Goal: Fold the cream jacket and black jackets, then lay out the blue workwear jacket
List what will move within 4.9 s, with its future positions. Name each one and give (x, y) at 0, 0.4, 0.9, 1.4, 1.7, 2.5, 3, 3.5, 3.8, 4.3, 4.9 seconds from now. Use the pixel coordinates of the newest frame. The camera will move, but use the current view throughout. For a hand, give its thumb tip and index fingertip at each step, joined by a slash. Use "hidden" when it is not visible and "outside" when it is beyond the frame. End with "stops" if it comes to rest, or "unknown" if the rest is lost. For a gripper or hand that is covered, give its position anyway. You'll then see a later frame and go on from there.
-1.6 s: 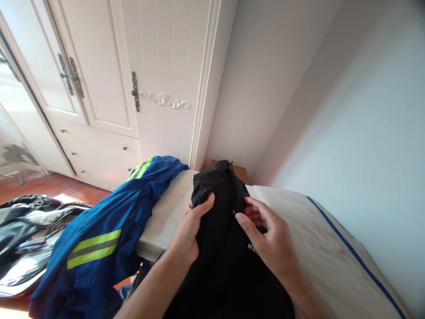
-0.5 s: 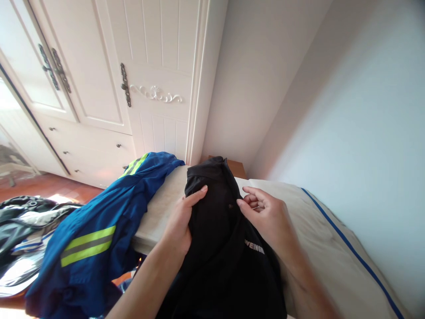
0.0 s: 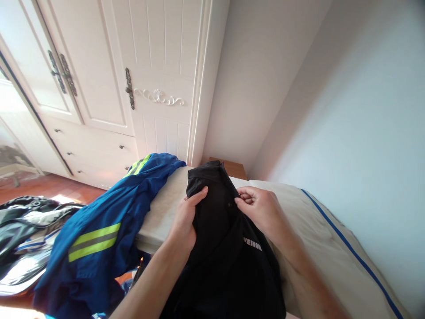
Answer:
left hand: (211, 190)/(211, 187) (206, 192)/(214, 193) (203, 195)/(220, 196) unknown
right hand: (236, 199)/(232, 195) (230, 195)/(231, 189) (227, 204)/(226, 196) (213, 215)/(220, 197) (221, 205)/(225, 194) (229, 203)/(232, 198) (231, 204)/(234, 199) (229, 206)/(231, 200) (230, 209)/(231, 202) (232, 211)/(233, 204) (236, 207)/(237, 202)

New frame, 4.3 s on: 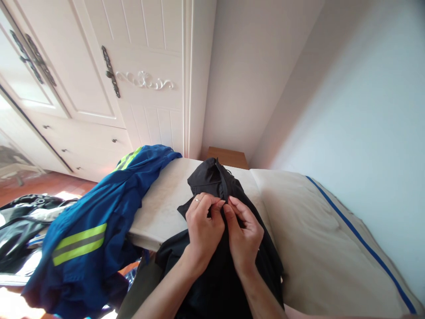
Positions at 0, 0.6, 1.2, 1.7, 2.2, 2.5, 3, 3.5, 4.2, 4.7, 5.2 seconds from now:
black jacket with white logo: (220, 259) (217, 258) (217, 260) (221, 263) (223, 262) (223, 260) (221, 252) (223, 251) (225, 245) stops
left hand: (215, 201)/(221, 210) (225, 205)/(221, 201) (223, 203)/(222, 204) (228, 209)/(236, 213) (226, 206)/(233, 215) (225, 206)/(232, 214) (221, 203)/(223, 204) (221, 202)/(216, 213) (223, 205)/(222, 216) (221, 205)/(220, 217) (219, 199)/(217, 210)
right hand: (227, 207)/(228, 199) (231, 202)/(234, 195) (231, 204)/(233, 197) (235, 206)/(236, 199) (234, 206)/(233, 201) (235, 206)/(233, 201) (232, 202)/(232, 195) (228, 202)/(236, 211) (232, 203)/(243, 214) (230, 204)/(239, 215) (231, 202)/(238, 213)

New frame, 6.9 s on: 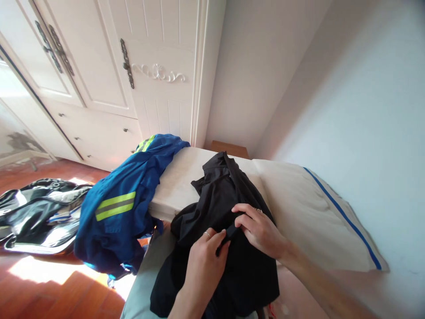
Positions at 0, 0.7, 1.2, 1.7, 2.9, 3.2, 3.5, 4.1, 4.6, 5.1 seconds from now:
black jacket with white logo: (223, 226) (220, 238) (229, 244) (235, 248) (229, 232) (225, 232) (220, 244) (221, 240) (222, 241) (227, 245)
left hand: (223, 240)/(228, 233) (259, 283)/(262, 260) (218, 270)/(207, 270) (229, 218)/(220, 198) (201, 176)/(198, 177) (180, 234)/(175, 245) outside (173, 289)/(186, 300) (185, 283)/outside (198, 301)/(201, 315)
right hand: (245, 219)/(236, 225) (258, 222)/(262, 228) (272, 208)/(247, 213) (268, 219)/(271, 226) (208, 300)/(213, 290) (212, 304)/(222, 311) (224, 237)/(229, 246) (227, 212)/(230, 219) (232, 250)/(232, 221) (241, 291)/(229, 287)

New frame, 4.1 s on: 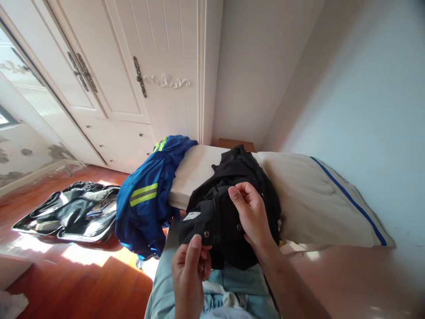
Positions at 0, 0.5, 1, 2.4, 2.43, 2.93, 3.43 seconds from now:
left hand: (195, 238)/(204, 251) (203, 231)/(210, 256) (212, 241)/(215, 252) (212, 245)/(222, 257) (212, 244)/(222, 255) (226, 242)/(214, 213) (221, 226)/(224, 225)
right hand: (230, 186)/(234, 194) (235, 210)/(235, 194) (241, 235)/(231, 224) (236, 225)/(217, 218) (236, 225)/(217, 217) (232, 222)/(221, 218) (227, 223)/(220, 220)

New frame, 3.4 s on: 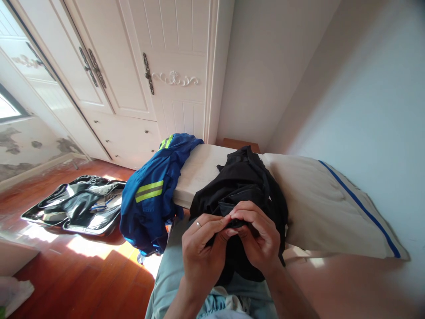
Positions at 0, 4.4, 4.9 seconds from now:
black jacket with white logo: (239, 202) (240, 170) (243, 168)
left hand: (231, 227)/(235, 227) (187, 142)/(185, 140) (172, 147)/(173, 145)
right hand: (237, 225)/(231, 222) (315, 150)/(311, 154) unknown

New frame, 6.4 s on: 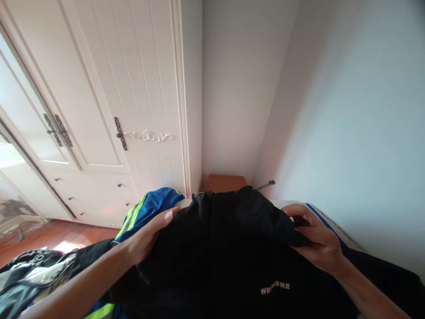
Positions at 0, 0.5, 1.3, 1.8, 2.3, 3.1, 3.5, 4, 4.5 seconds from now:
black jacket with white logo: (222, 259) (225, 266) (224, 279) (233, 288) (233, 295) (220, 264) (218, 261) (218, 256) (214, 261)
left hand: (178, 213)/(187, 217) (208, 225)/(205, 222) (196, 235)/(191, 234) (198, 238)/(194, 238) (183, 258)/(149, 255) (209, 196)/(202, 195) (204, 201)/(202, 209) (204, 200)/(208, 209) (199, 201)/(195, 198)
right hand: (283, 232)/(284, 239) (309, 253)/(286, 235) (248, 222)/(251, 220) (280, 219)/(268, 215) (306, 258)/(295, 227) (234, 198)/(238, 203) (238, 203)/(240, 206) (248, 220)/(244, 217) (243, 216)/(244, 221)

